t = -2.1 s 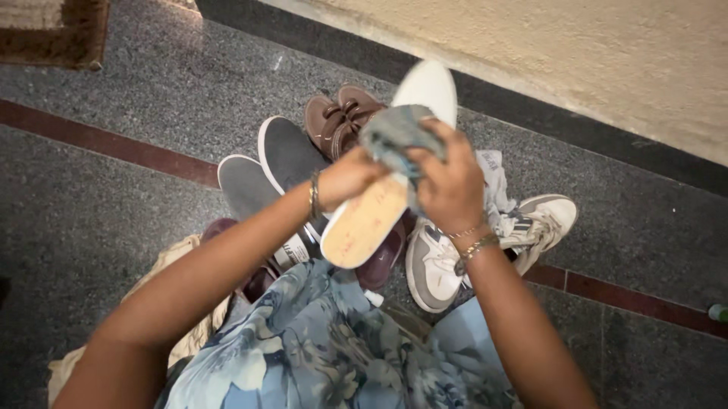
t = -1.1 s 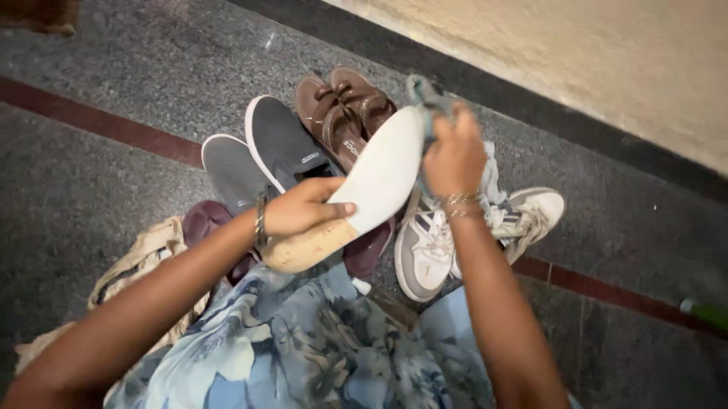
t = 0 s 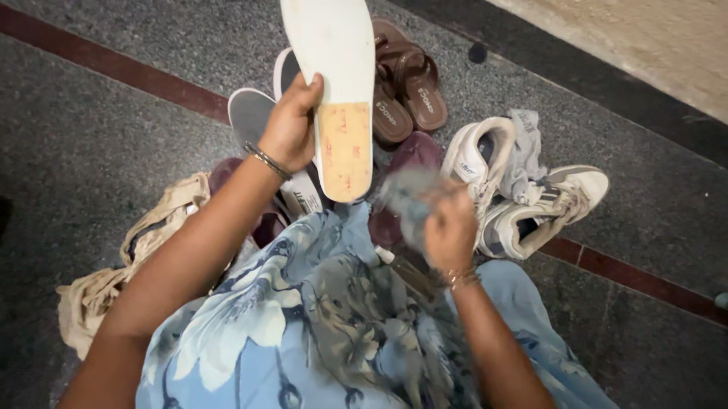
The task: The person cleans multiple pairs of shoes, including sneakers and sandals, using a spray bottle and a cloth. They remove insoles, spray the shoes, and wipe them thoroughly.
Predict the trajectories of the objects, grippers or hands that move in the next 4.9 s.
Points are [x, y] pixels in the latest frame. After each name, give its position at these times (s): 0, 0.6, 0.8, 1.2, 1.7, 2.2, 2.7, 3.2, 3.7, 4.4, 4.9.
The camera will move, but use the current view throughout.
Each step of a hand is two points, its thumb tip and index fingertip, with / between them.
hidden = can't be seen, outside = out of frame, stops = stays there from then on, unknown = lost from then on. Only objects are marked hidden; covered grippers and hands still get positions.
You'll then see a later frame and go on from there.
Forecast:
white insole with tan heel pad: [339, 80] [254, 111] [219, 106] [283, 134] [278, 123] [272, 128] [228, 111] [246, 109] [248, 99] stops
white insole with tan heel pad: [300, 195] [300, 195] [300, 195] [300, 195] [300, 195] [300, 195] [300, 195] [342, 193] [356, 152] hidden hidden
blue-grey wiping cloth: [409, 199] [422, 205] [420, 204] hidden hidden hidden [401, 228] stops
grey slip-on shoe: [287, 74] [287, 74] [287, 74] [331, 121] [331, 116] [308, 115] [286, 95] stops
grey slip-on shoe: [264, 136] [264, 136] [264, 136] [264, 136] [264, 136] [264, 136] [261, 144] [250, 148] [291, 68] [310, 75] [351, 81]
left hand: [318, 79]/[336, 68] [239, 65]/[275, 66] [175, 67]/[230, 75] [275, 131]/[278, 117] [309, 150]/[278, 111] [264, 133]/[253, 137] [222, 135]/[223, 137] [235, 140]/[226, 134] [295, 106]/[354, 106] [298, 134]/[352, 124] [334, 145]/[359, 126]
right hand: [436, 214]/[424, 197] [436, 227]/[429, 210] [418, 215]/[425, 200] [361, 200]/[366, 186] [378, 210]/[381, 209] [355, 190]/[351, 174] [314, 222]/[317, 216] [381, 244]/[378, 223] [366, 210]/[365, 206] [371, 185]/[378, 165] [378, 190]/[380, 164]

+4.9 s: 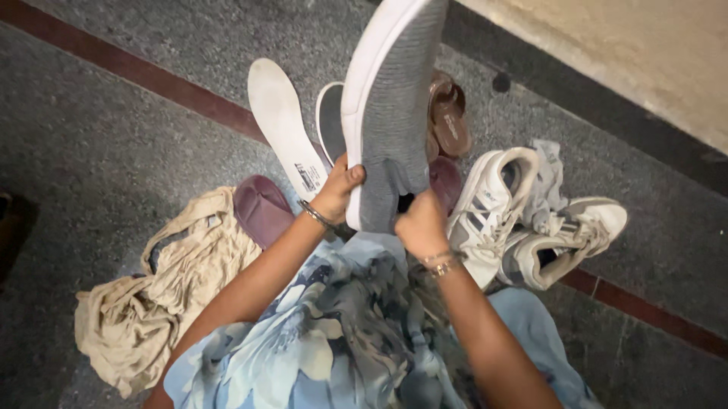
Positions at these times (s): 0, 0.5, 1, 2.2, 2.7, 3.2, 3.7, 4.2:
white insole with tan heel pad: hidden [401, 187] [403, 198] [445, 168] [453, 140] [413, 173] [393, 120] [433, 124]
blue-grey wiping cloth: [419, 254] [419, 254] hidden hidden hidden hidden [413, 239] [420, 193]
grey slip-on shoe: [389, 114] [383, 121] [363, 128] [331, 176] [339, 189] stops
left hand: [360, 168]/[382, 150] [352, 155]/[369, 161] [335, 155]/[364, 157] [300, 181]/[324, 196] [412, 200]/[418, 169] [406, 197]/[400, 192] [374, 166]/[374, 147] [380, 178]/[400, 162]
right hand: [395, 213]/[399, 187] [397, 196]/[394, 191] [419, 179]/[408, 177] [479, 243]/[475, 234] [435, 205]/[421, 196] [397, 236]/[402, 217] [392, 267]/[410, 229] [451, 222]/[465, 197]

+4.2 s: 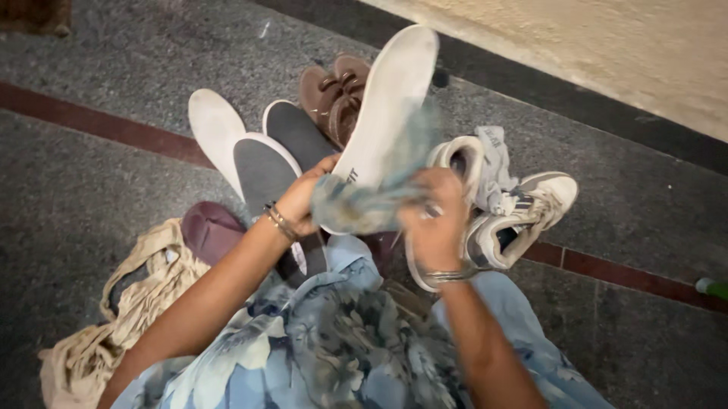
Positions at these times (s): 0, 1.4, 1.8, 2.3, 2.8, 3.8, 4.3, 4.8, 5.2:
white insole with tan heel pad: [381, 123] [398, 145] [369, 143] [353, 123] [382, 173] [337, 146] [347, 176] [355, 197] [351, 200]
blue-grey wiping cloth: [375, 187] [369, 182] [408, 154] [389, 206] [448, 133] [417, 172] stops
small clear spray bottle: hidden hidden hidden hidden [424, 298] [423, 251] [423, 223] [451, 190] [418, 193]
left hand: [340, 181]/[357, 163] [338, 168]/[369, 187] [329, 168]/[367, 190] [313, 150]/[356, 165] [326, 193]/[368, 215] [331, 185]/[331, 167] [350, 197]/[349, 180] [353, 214]/[355, 203] [350, 213]/[352, 199]
right hand: [410, 210]/[418, 185] [363, 228]/[342, 220] [412, 197]/[401, 168] [411, 230]/[393, 204] [455, 123]/[450, 105] [383, 294]/[389, 274] [478, 184]/[436, 197] [461, 130]/[443, 153] [433, 141]/[411, 172]

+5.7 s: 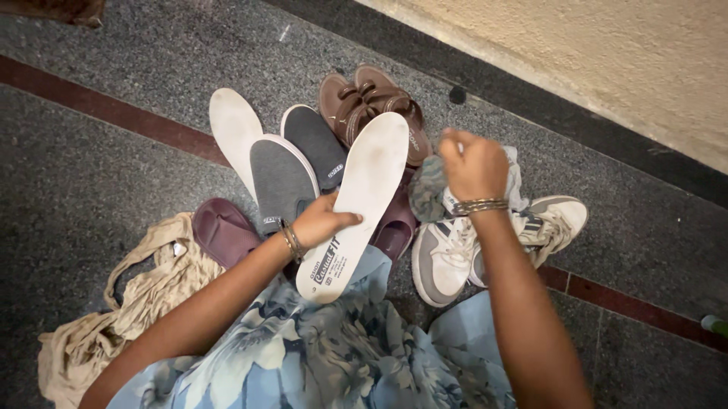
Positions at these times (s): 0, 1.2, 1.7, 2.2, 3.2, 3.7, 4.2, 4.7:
white insole with tan heel pad: [359, 204] [360, 196] [365, 187] [351, 199] [368, 201] [387, 197] [463, 157] [414, 183]
blue-grey wiping cloth: [429, 189] [429, 189] [429, 189] [439, 183] [381, 199] [452, 139] [537, 124] [454, 143]
small clear spray bottle: [455, 187] [453, 213] [411, 283] [404, 285] stops
left hand: [358, 219]/[360, 203] [348, 205]/[358, 203] [351, 191]/[358, 200] [354, 205]/[354, 195] [367, 213]/[378, 182] [389, 205]/[405, 165] [478, 148]/[488, 117] [417, 180]/[428, 139]
right hand: [447, 139]/[446, 136] [454, 167]/[447, 184] [417, 233]/[404, 257] [459, 182]/[472, 171] [382, 194]/[387, 171] [440, 157]/[428, 114] [515, 137]/[502, 92] [450, 151]/[432, 115]

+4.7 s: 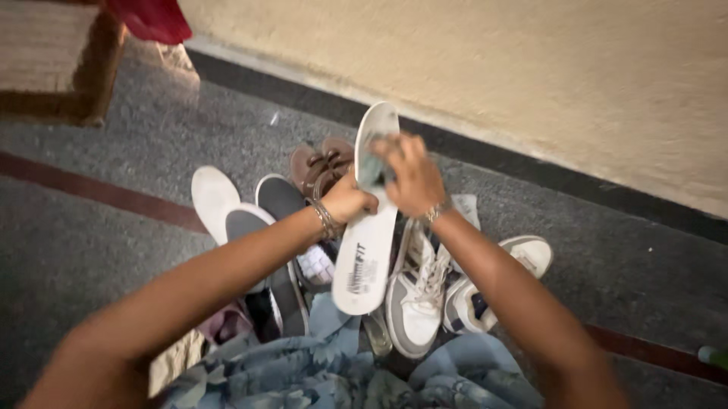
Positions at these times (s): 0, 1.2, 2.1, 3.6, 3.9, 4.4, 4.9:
white insole with tan heel pad: [372, 210] [331, 228] [269, 150] [293, 194] [266, 162] [180, 185] [186, 193]
blue-grey wiping cloth: [375, 165] [393, 147] [325, 172] [308, 173] [359, 162] [326, 216] [341, 228]
grey slip-on shoe: [262, 267] [262, 267] [262, 267] [262, 267] [262, 267] [262, 267] [266, 233]
left hand: [373, 206]/[381, 171] [337, 232]/[348, 208] [257, 135]/[286, 133] [307, 229]/[324, 191] [274, 212]/[280, 180] [230, 203]/[184, 183] [304, 274]/[287, 279]
right hand: [399, 178]/[377, 149] [401, 156]/[404, 118] [353, 191]/[347, 150] [346, 187]/[324, 165] [389, 175]/[372, 141] [361, 227]/[341, 199] [363, 239]/[357, 211]

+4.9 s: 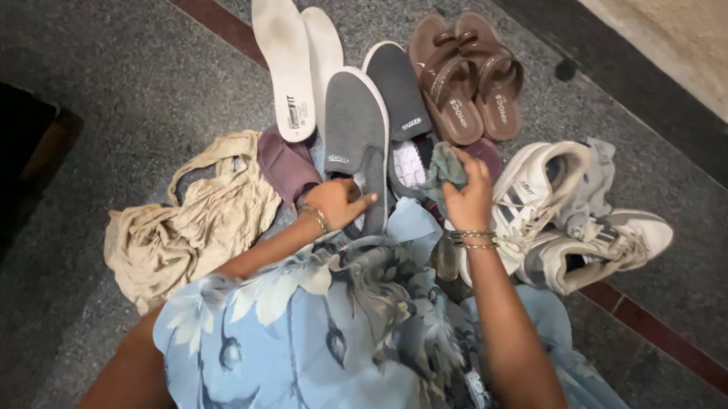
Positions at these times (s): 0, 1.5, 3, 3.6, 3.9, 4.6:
blue-grey wiping cloth: [444, 170] [496, 173] [490, 182] [490, 182] [490, 182] hidden
grey slip-on shoe: [356, 148] [385, 112] [396, 127] [390, 126] [392, 115] [355, 130]
small clear spray bottle: [447, 252] [447, 252] [448, 212] [471, 193] [512, 187] [451, 198]
left hand: [371, 199]/[350, 197] [359, 168]/[378, 141] [413, 232]/[419, 215] [385, 126]/[385, 118] [391, 137]/[391, 131] [377, 144]/[380, 133]
right hand: [449, 184]/[455, 151] [494, 190]/[501, 163] [527, 173]/[469, 182] [488, 131]/[466, 160] [526, 133]/[502, 160] [425, 156]/[427, 180]

